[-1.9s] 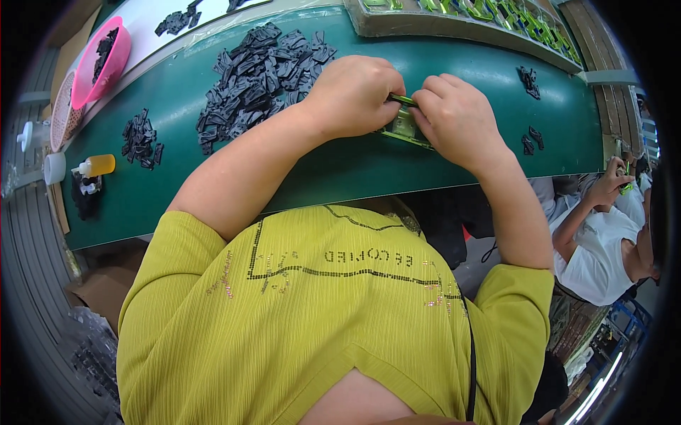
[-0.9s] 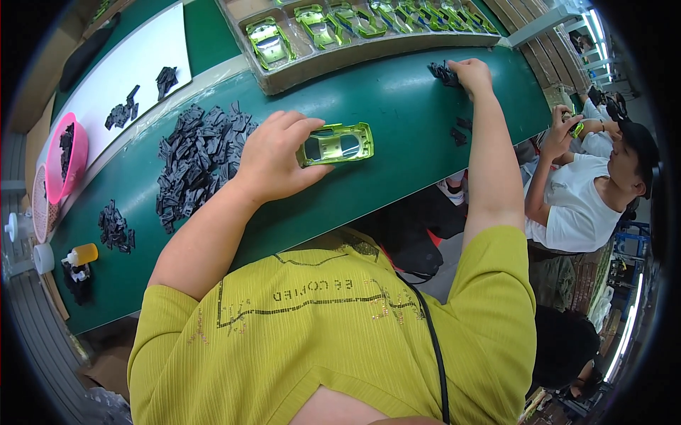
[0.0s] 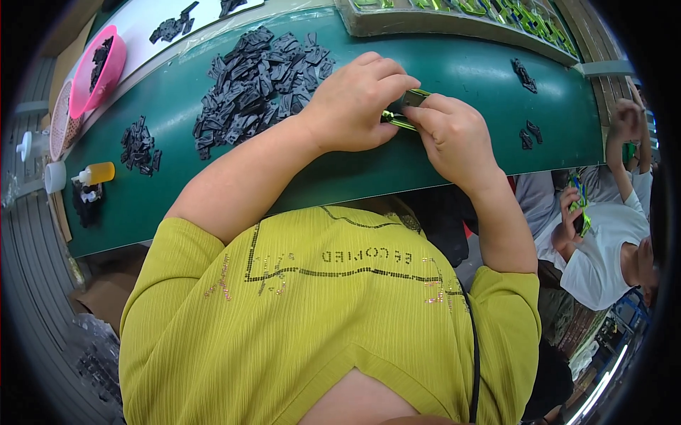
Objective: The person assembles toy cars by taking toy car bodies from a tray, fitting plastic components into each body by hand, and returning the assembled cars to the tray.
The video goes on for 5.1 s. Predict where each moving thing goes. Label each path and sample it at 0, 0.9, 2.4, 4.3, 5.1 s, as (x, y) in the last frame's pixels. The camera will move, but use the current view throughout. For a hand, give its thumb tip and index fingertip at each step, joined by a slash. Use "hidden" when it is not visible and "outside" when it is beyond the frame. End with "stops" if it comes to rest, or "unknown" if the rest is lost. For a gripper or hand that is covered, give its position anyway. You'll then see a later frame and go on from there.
green toy car body: (406, 110) (409, 111) (385, 100) (386, 138) (420, 160)
left hand: (391, 120)/(416, 85) (397, 120)/(419, 84) (373, 119)/(378, 110) (382, 91)/(365, 102) (413, 99)/(406, 121)
right hand: (422, 121)/(409, 112) (430, 127)/(412, 118) (389, 125)/(398, 122) (397, 117)/(398, 110) (441, 126)/(438, 113)

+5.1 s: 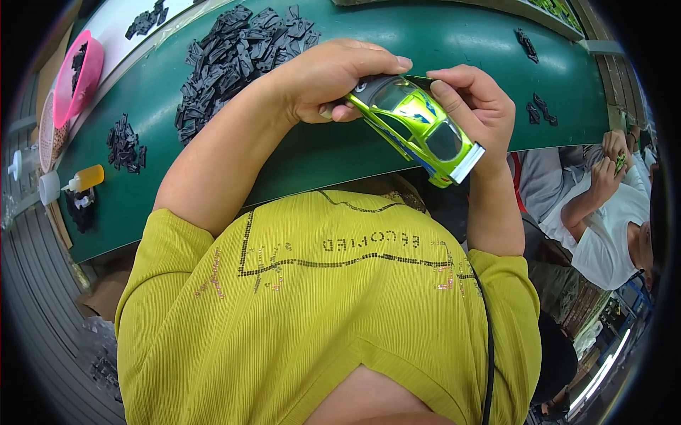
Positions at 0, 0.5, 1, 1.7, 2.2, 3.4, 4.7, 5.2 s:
green toy car body: (415, 125) (422, 131) (399, 126) (418, 120) (413, 129) (416, 65) (407, 63) (404, 47)
left hand: (403, 61)/(397, 84) (416, 66)/(405, 91) (404, 61)/(389, 85) (410, 51)/(396, 77) (408, 65)/(396, 90) (382, 22)/(387, 42) (388, 19)/(368, 42) (374, 8)/(368, 31)
right hand: (435, 89)/(431, 75) (425, 92)/(426, 83) (408, 90)/(411, 87) (438, 86)/(439, 72) (432, 92)/(434, 85) (423, 107)/(422, 72) (392, 103)/(398, 95) (400, 91)/(413, 89)

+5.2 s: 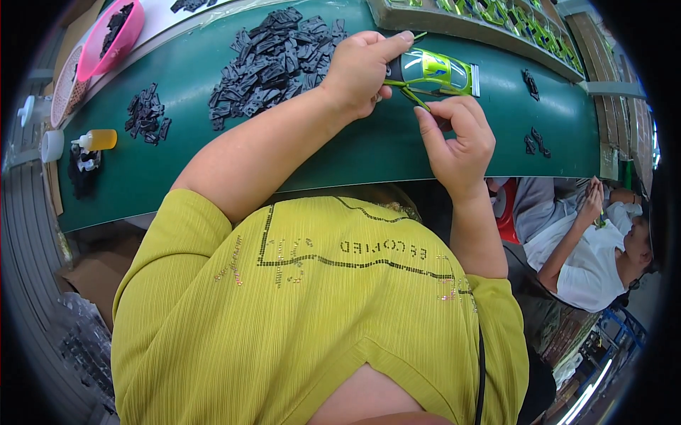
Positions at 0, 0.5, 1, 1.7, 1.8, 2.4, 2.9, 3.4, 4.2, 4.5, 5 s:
green toy car body: (430, 72) (432, 70) (432, 88) (436, 87) (435, 76) (432, 82) (432, 73) (435, 84) (442, 135) (443, 135) (430, 104)
left hand: (409, 35)/(400, 54) (413, 34)/(399, 54) (418, 57)/(405, 74) (426, 57)/(410, 72) (421, 48)/(411, 66) (414, 49)/(405, 69) (401, 39)/(403, 57) (408, 38)/(408, 58) (434, 78)/(428, 99) (434, 81)/(432, 101) (427, 66)/(414, 86)
right hand: (421, 110)/(432, 109) (417, 105)/(427, 104) (414, 112)/(419, 110) (419, 110)/(425, 110) (421, 108)/(427, 108) (416, 104)/(420, 103) (417, 102)/(423, 102) (456, 117)/(463, 112) (455, 107)/(450, 99) (446, 104)/(441, 95) (430, 127)/(434, 85)

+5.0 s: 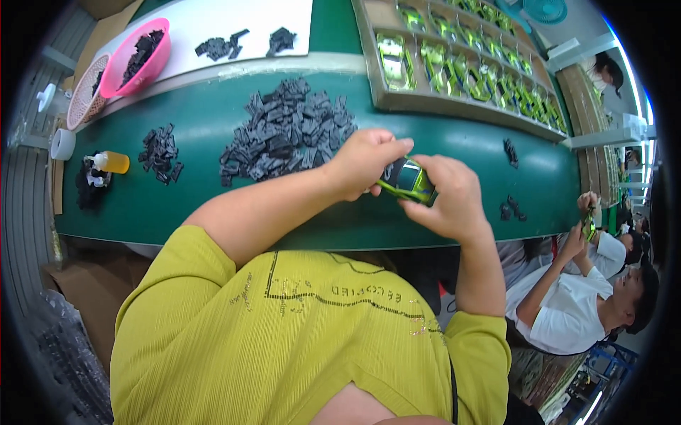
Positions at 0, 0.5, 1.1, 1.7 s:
green toy car body: (409, 181) (436, 109) (377, 6) (377, 6)
left hand: (411, 143)/(398, 161) (395, 117)/(377, 99) (427, 174)/(421, 165) (415, 176)/(409, 169)
right hand: (409, 198)/(415, 161) (470, 127)/(469, 117) (412, 11)/(416, 8) (403, 24)/(416, 21)

